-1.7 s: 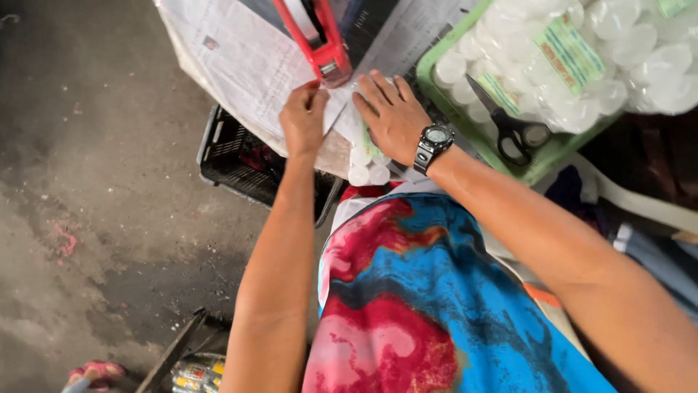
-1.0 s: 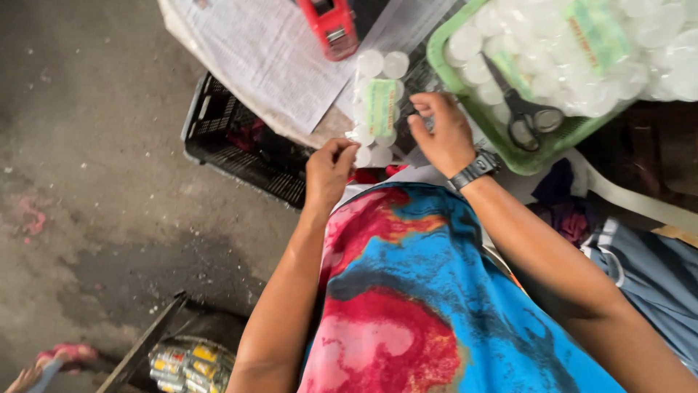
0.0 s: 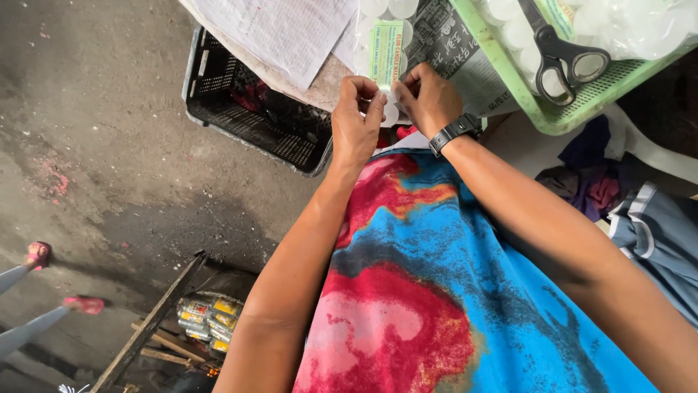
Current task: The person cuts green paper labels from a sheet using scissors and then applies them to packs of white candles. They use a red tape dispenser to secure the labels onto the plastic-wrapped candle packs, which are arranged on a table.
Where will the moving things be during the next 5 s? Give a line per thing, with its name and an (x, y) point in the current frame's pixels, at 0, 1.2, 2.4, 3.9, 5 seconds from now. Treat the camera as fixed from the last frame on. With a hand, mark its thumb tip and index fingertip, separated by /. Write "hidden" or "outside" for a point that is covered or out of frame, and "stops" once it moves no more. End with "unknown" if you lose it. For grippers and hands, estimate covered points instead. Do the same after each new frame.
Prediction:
wrapped pack of white candles with green label: (385, 55) (384, 55) (386, 60) (377, 61) (370, 72)
left hand: (382, 95)/(373, 94) (381, 99)/(371, 95) (357, 137)/(377, 114) outside outside/(337, 17)
right hand: (393, 82)/(410, 87) (382, 77)/(412, 86) (389, 96)/(410, 88) (364, 87)/(356, 19) (365, 69)/(343, 13)

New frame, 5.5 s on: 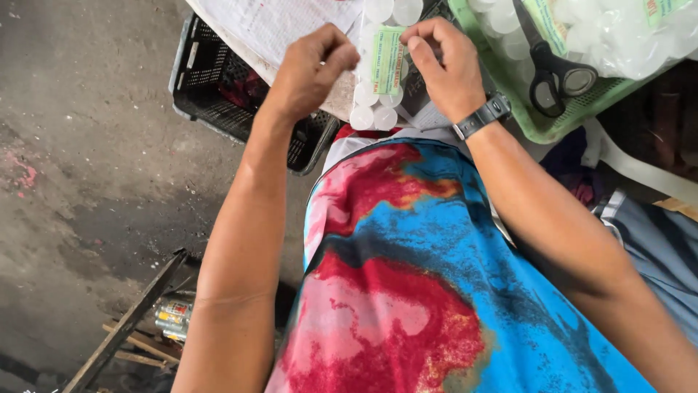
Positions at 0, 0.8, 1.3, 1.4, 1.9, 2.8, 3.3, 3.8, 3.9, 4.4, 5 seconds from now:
left hand: (356, 51)/(351, 61) (391, 61)/(376, 65) (382, 54)/(369, 60) (384, 56)/(371, 62) (396, 67)/(383, 70) (384, 62)/(378, 65) (378, 61)/(372, 67) (374, 61)/(371, 65) (373, 62)/(371, 64) (382, 91)/(378, 51) (380, 104)/(374, 62)
right hand: (411, 44)/(403, 41) (414, 53)/(416, 59) (414, 59)/(414, 63) (419, 60)/(419, 60) (431, 65)/(427, 47) (413, 63)/(415, 69) (410, 62)/(414, 69) (410, 60)/(418, 67) (408, 58)/(419, 66) (391, 98)/(395, 55) (387, 113)/(397, 61)

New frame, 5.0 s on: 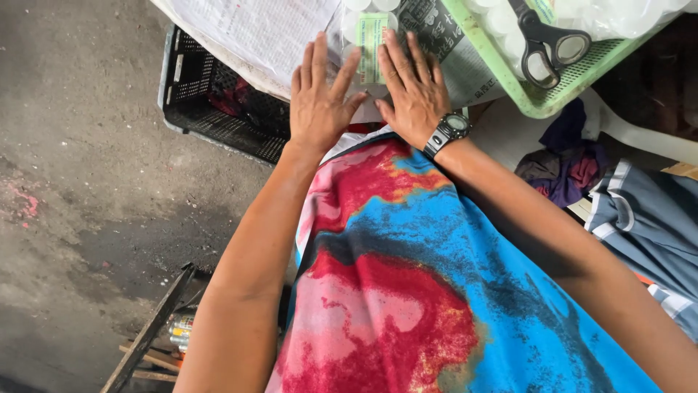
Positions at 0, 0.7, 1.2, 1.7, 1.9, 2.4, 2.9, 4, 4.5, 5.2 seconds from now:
wrapped pack of white candles with green label: (370, 50) (373, 45) (370, 45) (381, 47) (393, 65) (454, 63) outside outside outside outside
left hand: (369, 93)/(358, 50) (372, 59)/(374, 17) (360, 66)/(340, 26) (372, 64)/(360, 62) (383, 73)/(369, 78) (450, 88)/(411, 69) outside outside outside outside
right hand: (377, 102)/(381, 46) (365, 112)/(366, 60) (387, 75)/(389, 23) (408, 64)/(417, 45) (415, 73)/(422, 60) (472, 60)/(467, 46) outside outside outside outside

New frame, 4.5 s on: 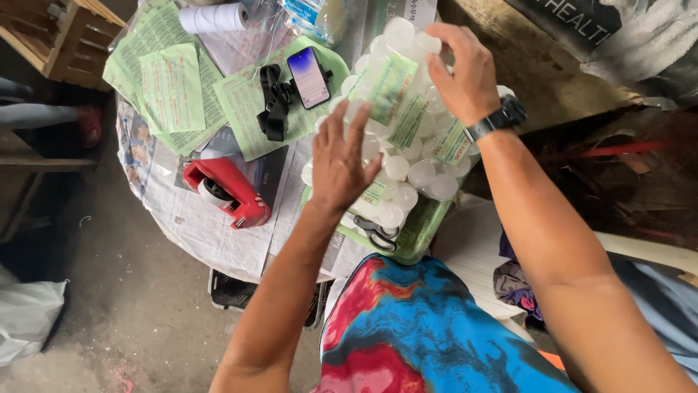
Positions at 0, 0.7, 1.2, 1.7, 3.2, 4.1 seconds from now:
wrapped pack of white candles with green label: (389, 88) (376, 81) (375, 85) (372, 91) (309, 144) (309, 144)
left hand: (380, 153)/(366, 103) (362, 101)/(332, 78) (351, 114)/(334, 92) (350, 129)/(332, 100) (229, 259)/(217, 252) (235, 223)/(212, 223)
right hand: (437, 54)/(430, 28) (411, 52)/(413, 32) (411, 52)/(408, 37) (409, 56)/(407, 41) (406, 317)/(417, 322) (459, 329)/(463, 346)

